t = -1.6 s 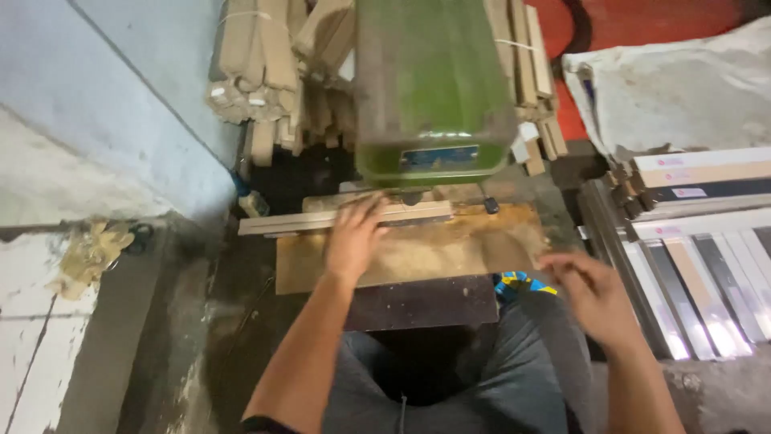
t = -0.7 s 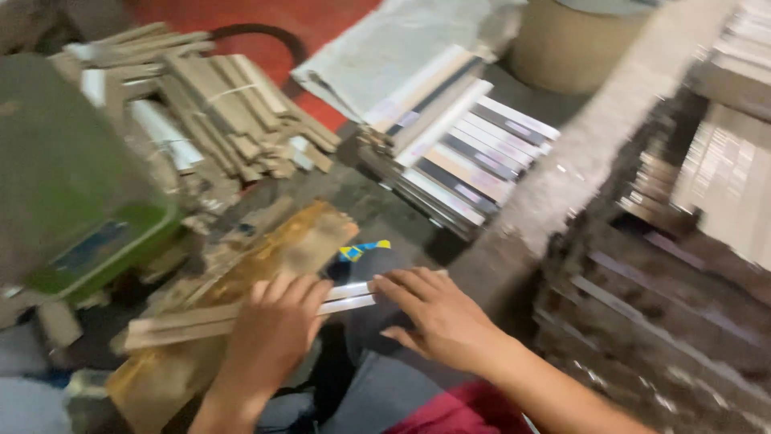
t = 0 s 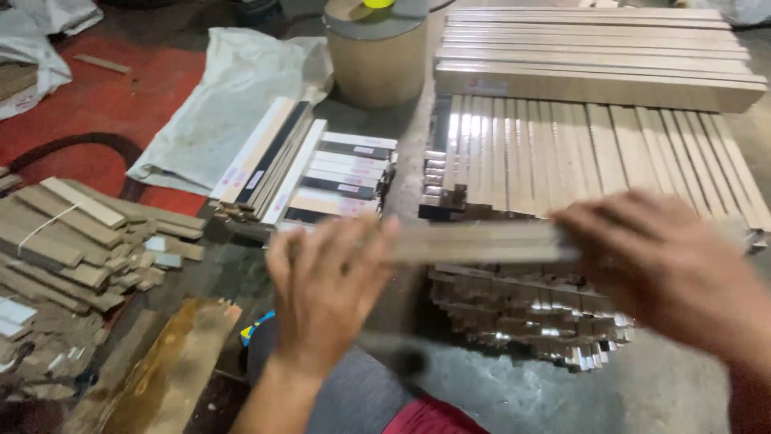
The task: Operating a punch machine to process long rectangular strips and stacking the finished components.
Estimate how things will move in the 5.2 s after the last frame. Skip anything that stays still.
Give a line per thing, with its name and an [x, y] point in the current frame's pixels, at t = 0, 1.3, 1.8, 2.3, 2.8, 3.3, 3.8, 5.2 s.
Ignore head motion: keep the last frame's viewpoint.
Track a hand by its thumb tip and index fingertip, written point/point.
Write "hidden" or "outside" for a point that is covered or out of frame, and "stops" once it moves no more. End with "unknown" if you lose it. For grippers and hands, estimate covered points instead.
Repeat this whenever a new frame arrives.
bunch of black-faced wooden strips: [530, 241] [589, 103] [591, 103] [565, 100] [565, 100] hidden hidden hidden
white-faced wooden strips with pink label: [295, 171] [295, 171] [295, 171] [295, 171] [295, 171] [298, 172] [295, 177] [141, 415]
left hand: [392, 259]/[392, 220] [447, 114]/[422, 84] [451, 116]/[423, 90] [391, 163]/[376, 140] [294, 260]/[287, 257] [277, 257]/[274, 256] [269, 254]/[271, 257] outside
right hand: [576, 273]/[552, 219] [637, 110]/[637, 94] [634, 107]/[643, 97] [614, 132]/[615, 110] [326, 261]/[323, 268] [271, 223]/[283, 237] [276, 224]/[278, 235] [182, 319]/[195, 300]

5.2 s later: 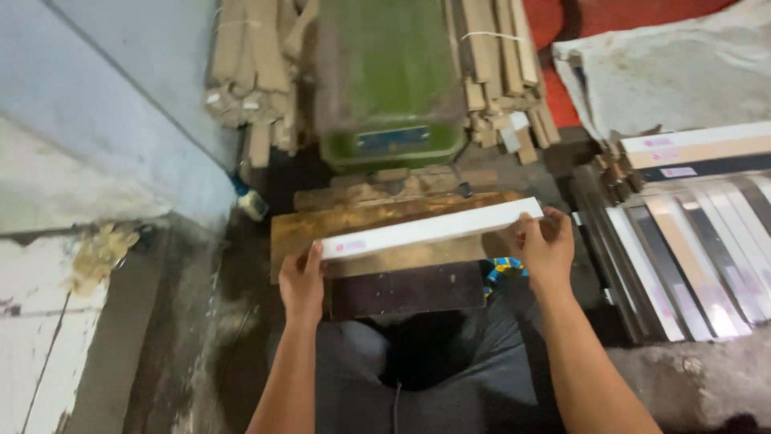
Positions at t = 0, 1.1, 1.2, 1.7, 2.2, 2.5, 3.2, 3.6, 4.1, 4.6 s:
white-faced wooden strips with pink label: [430, 229] [393, 201] [395, 200] [394, 202] [394, 203] [394, 202] [395, 202] [396, 202] [395, 204] [387, 202]
left hand: [320, 243]/[306, 258] [302, 214]/[299, 218] [302, 214]/[300, 219] [300, 218]/[297, 217] [300, 218]/[296, 219] [299, 218]/[295, 219] [300, 219]/[295, 217] [301, 219]/[295, 216] [331, 215]/[318, 208] [382, 217]/[376, 203]
right hand: [525, 216]/[541, 211] [498, 195]/[500, 192] [499, 195]/[500, 193] [496, 195]/[498, 194] [496, 195]/[497, 194] [499, 195]/[497, 193] [500, 196]/[502, 191] [499, 199]/[502, 193] [499, 197]/[505, 196] [460, 184]/[457, 190]

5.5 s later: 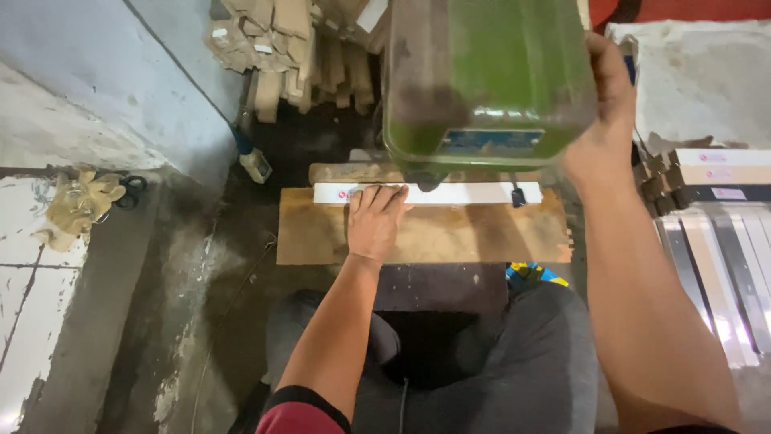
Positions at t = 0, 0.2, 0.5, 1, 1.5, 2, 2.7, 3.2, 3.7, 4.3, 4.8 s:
white-faced wooden strips with pink label: [426, 195] [427, 196] [426, 198] [427, 197] [429, 197] [430, 195] [427, 194] [428, 196] [476, 200] [476, 194] [473, 192]
machine feed lever with black knobs: [517, 193] [501, 182] [547, 174] [548, 174] [569, 151] [521, 194] [516, 187] stops
left hand: [409, 205]/[405, 191] [410, 205]/[405, 191] [412, 206]/[405, 192] [412, 206]/[406, 193] [395, 204]/[406, 192] [392, 206]/[407, 193] [397, 204]/[389, 189] [321, 198]/[314, 200] [360, 202]/[363, 200] [362, 198]/[364, 194] [411, 216]/[407, 195]
right hand: [565, 64]/[562, 49] [585, 135]/[578, 100] [559, 200]/[550, 175] [556, 199]/[553, 175] [568, 159]/[573, 149] [576, 78]/[575, 53] [549, 192]/[550, 190] [537, 203]/[536, 201] [592, 205]/[583, 206] [587, 200]/[579, 200] [540, 196]/[529, 197]

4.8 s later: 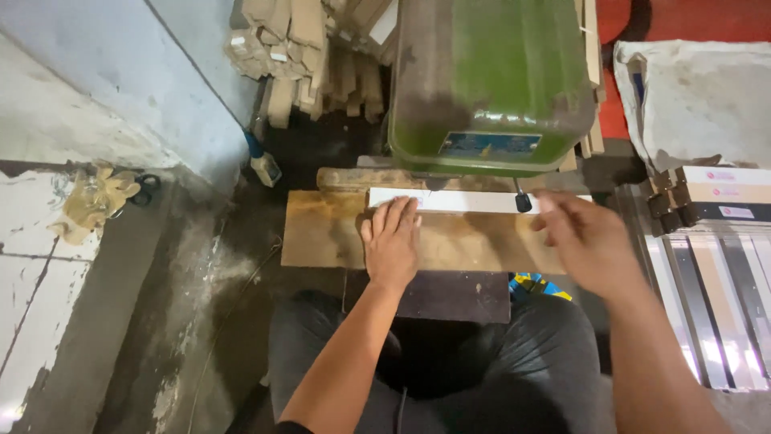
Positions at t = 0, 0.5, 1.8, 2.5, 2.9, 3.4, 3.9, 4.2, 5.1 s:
white-faced wooden strips with pink label: [479, 201] [480, 202] [488, 208] [486, 206] [488, 206] [489, 208] [499, 206] [529, 209] [528, 207]
machine feed lever with black knobs: [522, 199] [519, 203] [550, 183] [512, 190] [543, 177] [519, 201] stops
left hand: [416, 223]/[414, 202] [412, 226]/[415, 203] [420, 231]/[424, 206] [421, 230]/[424, 207] [422, 231]/[423, 205] [396, 217]/[390, 202] [383, 212]/[388, 210] [414, 208]/[418, 208] [415, 208]/[414, 210]
right hand: [545, 206]/[535, 208] [497, 106]/[489, 115] [563, 207]/[554, 182] [591, 136]/[591, 128] [573, 83]/[555, 95] [594, 207]/[600, 202] [611, 213]/[611, 209] [643, 218]/[640, 213] [551, 204]/[538, 205]

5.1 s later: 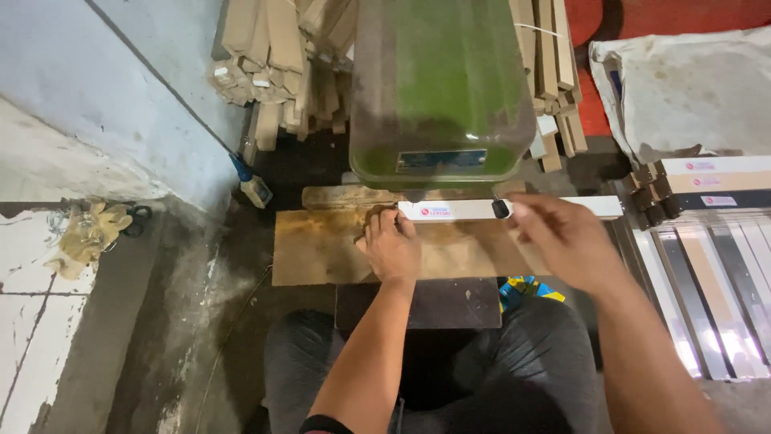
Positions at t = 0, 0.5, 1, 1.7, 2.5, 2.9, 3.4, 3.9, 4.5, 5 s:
white-faced wooden strips with pink label: [510, 210] [509, 207] [510, 210] [509, 211] [513, 211] [513, 209] [514, 212] [492, 221] [367, 223] [369, 213]
machine feed lever with black knobs: [500, 206] [496, 204] [485, 207] [521, 185] [480, 193] [517, 190] [501, 204] stops
left hand: [400, 218]/[399, 219] [401, 219]/[399, 219] [400, 217]/[402, 217] [401, 214]/[400, 214] [403, 215]/[399, 218] [402, 219]/[403, 220] [402, 218]/[403, 220] [379, 229]/[379, 222] [253, 235]/[254, 233] [258, 220]/[257, 219]
right hand: [524, 207]/[514, 208] [467, 104]/[458, 106] [540, 130]/[525, 91] [525, 209]/[519, 188] [549, 134]/[544, 128] [514, 104]/[531, 69] [608, 198]/[604, 193] [608, 231]/[610, 224] [476, 223]/[476, 216] [479, 216]/[477, 210]

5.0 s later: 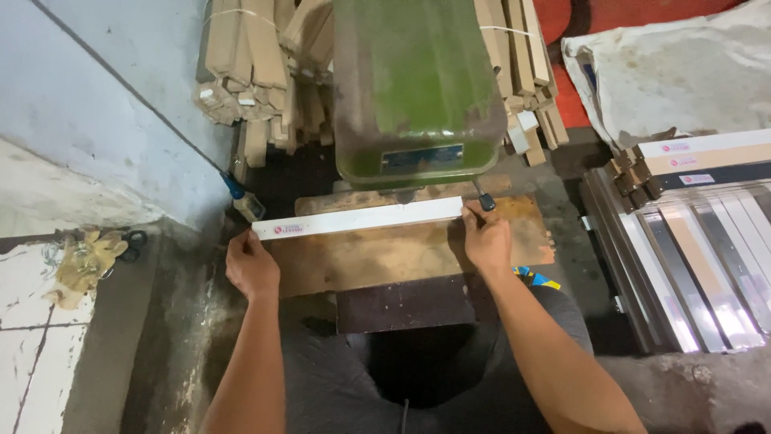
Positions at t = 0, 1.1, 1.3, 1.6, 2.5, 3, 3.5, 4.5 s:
machine feed lever with black knobs: [485, 199] [484, 200] [503, 180] [466, 207] [498, 181] [511, 153] [487, 200] [487, 199]
left hand: [250, 236]/[249, 235] [387, 241]/[387, 216] [388, 242]/[388, 216] [391, 244]/[390, 217] [394, 247]/[394, 217] [391, 248]/[393, 218] [389, 244]/[393, 218] [263, 236]/[244, 237]
right hand: [465, 213]/[463, 208] [446, 125]/[451, 133] [456, 90]/[453, 86] [503, 108]/[495, 92] [503, 205]/[500, 177] [507, 163]/[510, 145] [505, 80]/[502, 73] [453, 218]/[458, 215]

